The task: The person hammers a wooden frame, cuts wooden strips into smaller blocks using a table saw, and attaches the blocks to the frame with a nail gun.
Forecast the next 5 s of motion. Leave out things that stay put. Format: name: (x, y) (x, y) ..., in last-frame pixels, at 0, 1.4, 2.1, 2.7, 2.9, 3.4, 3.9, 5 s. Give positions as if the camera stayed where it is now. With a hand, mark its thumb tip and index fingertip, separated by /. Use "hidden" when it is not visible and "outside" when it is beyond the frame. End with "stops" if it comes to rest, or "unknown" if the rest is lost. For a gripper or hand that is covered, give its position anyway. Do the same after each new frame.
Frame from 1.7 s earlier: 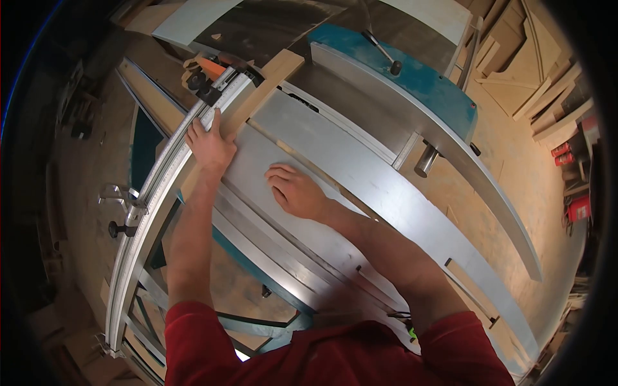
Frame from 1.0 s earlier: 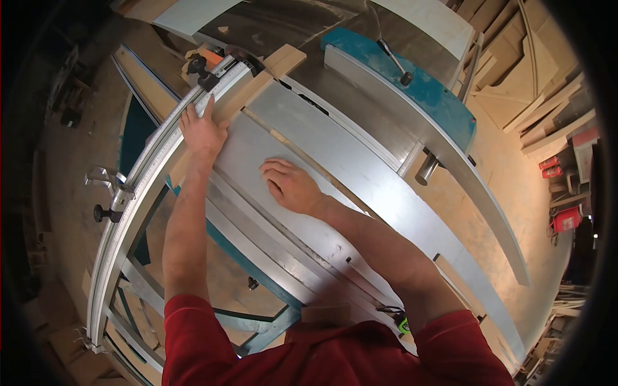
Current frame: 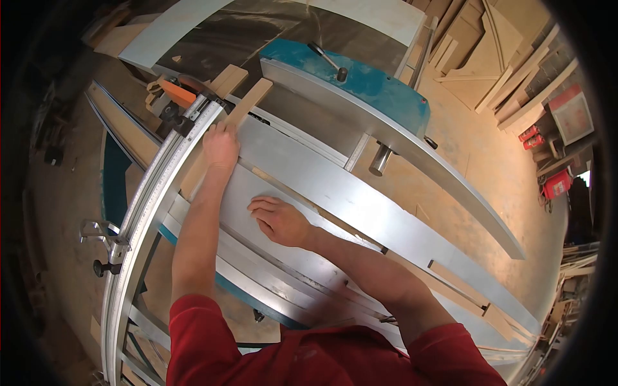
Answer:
short wooden strip: (230, 123) (214, 137) (204, 146) (205, 149) (207, 147) (235, 116) stops
metal sliding saw table with crosscut fence: (272, 248) (260, 245) (265, 243) (267, 248) (267, 249) (272, 251) (265, 254) (263, 249)
left hand: (234, 132)/(231, 134) (204, 158)/(197, 132) (202, 156)/(192, 134) (203, 172)/(198, 157) (205, 168)/(205, 162) (228, 134)/(220, 126) (223, 143)/(198, 121) (220, 139)/(199, 121)
right hand: (260, 221)/(256, 217) (252, 208)/(249, 206) (252, 207)/(248, 206) (259, 221)/(255, 219) (261, 225)/(257, 222) (263, 225)/(258, 223) (263, 223)/(259, 221) (260, 217)/(256, 214)

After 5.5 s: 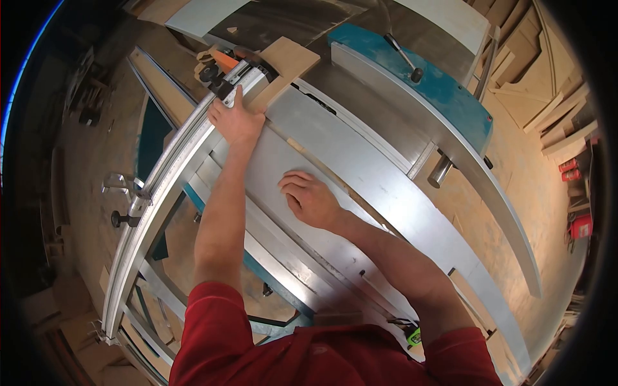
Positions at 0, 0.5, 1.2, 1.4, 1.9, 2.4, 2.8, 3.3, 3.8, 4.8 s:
short wooden strip: (272, 90) (261, 100) (261, 99) (262, 100) (253, 97) (256, 126) (321, 203) (310, 209) stops
long wooden strip: (442, 285) (442, 285) (442, 285) (442, 285) (442, 285) (442, 285) (447, 284) (406, 303) (344, 294) (202, 297)
metal sliding saw table with crosscut fence: (289, 225) (294, 222) (297, 221) (297, 220) (342, 251) (334, 257) stops
left hand: (261, 107)/(240, 87) (257, 107)/(235, 87) (256, 107)/(235, 87) (255, 109)/(235, 88) (247, 107)/(238, 87) (260, 151)/(260, 136) (331, 242)/(335, 227) (398, 329)/(413, 320) (215, 271)/(233, 259) (161, 358)/(145, 356)
right hand: (291, 196)/(288, 194) (290, 201)/(285, 197) (293, 209)/(288, 204) (297, 211)/(292, 207) (478, 308)/(480, 305) (465, 339)/(473, 332) (470, 331)/(481, 324) (427, 358)/(441, 350) (480, 376)/(483, 373) (454, 249)/(450, 230)

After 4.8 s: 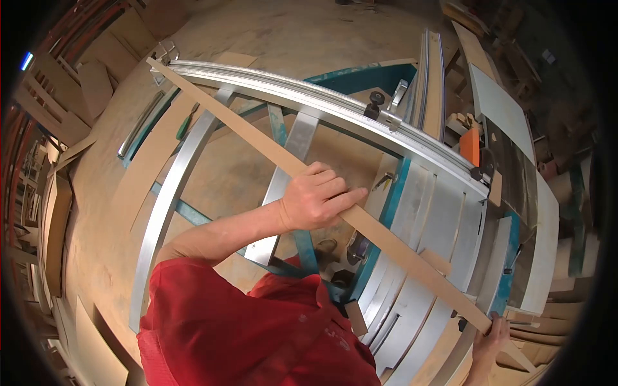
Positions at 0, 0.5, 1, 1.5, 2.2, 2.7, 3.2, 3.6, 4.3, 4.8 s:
long wooden strip: (333, 198) (379, 218) (373, 168) (379, 160) (388, 156) (384, 151) (383, 150) (382, 150) (392, 157) (397, 162)
metal sliding saw table with crosscut fence: (406, 280) (406, 280) (406, 280) (406, 280) (406, 280) (403, 247) stops
left hand: (337, 197)/(355, 185) (291, 139)/(300, 133) (292, 119)/(296, 116) (290, 117)/(295, 103) (412, 169)/(434, 160) (432, 178)/(452, 167) (431, 176)/(451, 167) (433, 177)/(449, 167) (449, 188)/(468, 174) (459, 192)/(474, 180)
right hand: (487, 327)/(494, 318) (421, 237)/(434, 231) (441, 205)/(445, 199) (449, 195)/(453, 190) (457, 196)/(461, 192) (458, 195)/(462, 191) (457, 193)/(459, 190) (456, 197)/(460, 190) (456, 205)/(465, 197) (454, 203)/(463, 198)

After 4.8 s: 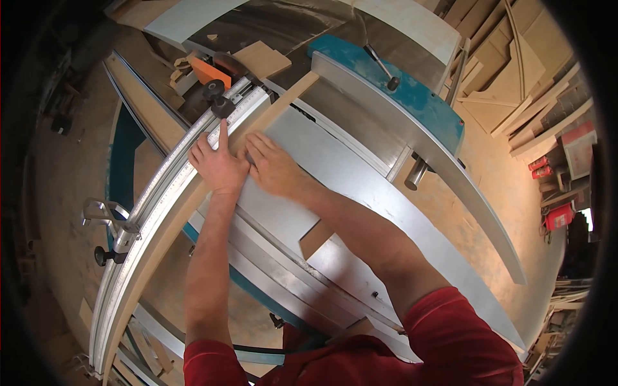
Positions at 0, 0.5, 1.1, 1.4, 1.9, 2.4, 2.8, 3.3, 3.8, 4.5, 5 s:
long wooden strip: (194, 198) (195, 197) (190, 208) (180, 215) (189, 208) (210, 184) (207, 184) (200, 190) (196, 191) (205, 189) (213, 178)
left hand: (240, 148)/(226, 121) (238, 145)/(229, 122) (240, 145)/(216, 123) (234, 153)/(218, 129) (238, 155)/(218, 124) (254, 127)/(236, 100) (238, 154)/(225, 128) (235, 152)/(224, 127) (233, 151)/(218, 128) (231, 165)/(210, 137) (237, 159)/(222, 133)
right hand: (251, 166)/(249, 145) (251, 164)/(248, 143) (251, 166)/(248, 143) (249, 165)/(247, 140) (253, 168)/(252, 142) (263, 157)/(262, 132) (257, 157)/(260, 132) (252, 157)/(255, 130) (249, 157)/(252, 130) (255, 164)/(257, 138) (257, 162)/(261, 135)

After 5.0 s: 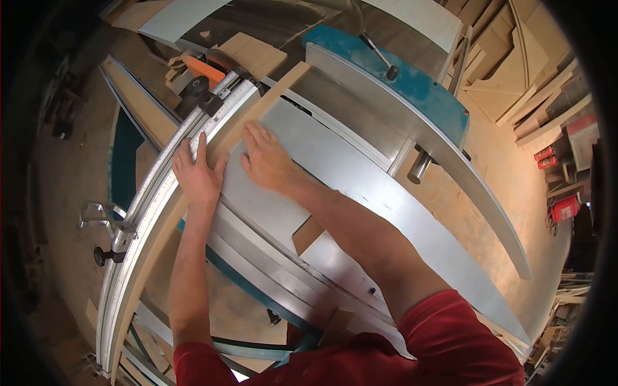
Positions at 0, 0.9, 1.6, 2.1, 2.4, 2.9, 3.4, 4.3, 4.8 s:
long wooden strip: (201, 174) (192, 181) (192, 183) (199, 174) (213, 153) (212, 158) (203, 165) (148, 230) (148, 230)
metal sliding saw table with crosscut fence: (285, 251) (282, 242) (285, 245) (286, 249) (286, 250) (286, 249) (283, 244) (301, 256) (304, 267)
left hand: (225, 153)/(207, 128) (222, 149)/(208, 127) (217, 155)/(204, 131) (225, 154)/(207, 125) (242, 131)/(223, 103) (240, 129)/(227, 106) (236, 128)/(225, 107) (246, 216)/(239, 199) (260, 227)/(248, 210)
right hand: (244, 156)/(247, 128) (239, 151)/(241, 126) (241, 153)/(242, 127) (244, 159)/(246, 132) (247, 157)/(248, 129) (247, 155)/(248, 131) (245, 149)/(241, 132) (341, 359)/(337, 358) (378, 339)/(371, 338)

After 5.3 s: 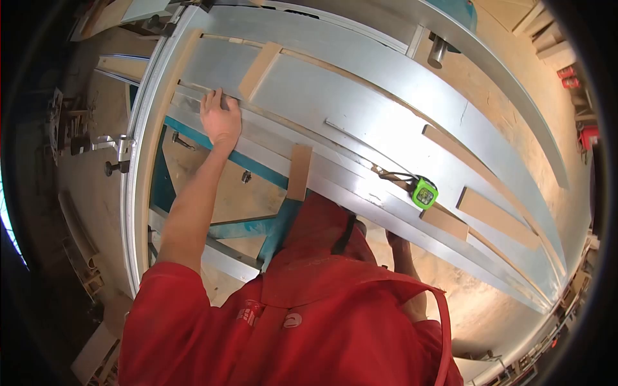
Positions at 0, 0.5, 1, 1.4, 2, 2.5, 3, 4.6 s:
left hand: (227, 97)/(218, 88) (226, 101)/(218, 91) (186, 10)/(189, 2) outside outside outside outside unknown
right hand: (409, 212)/(400, 202) (392, 259)/(388, 259) outside outside outside outside outside unknown

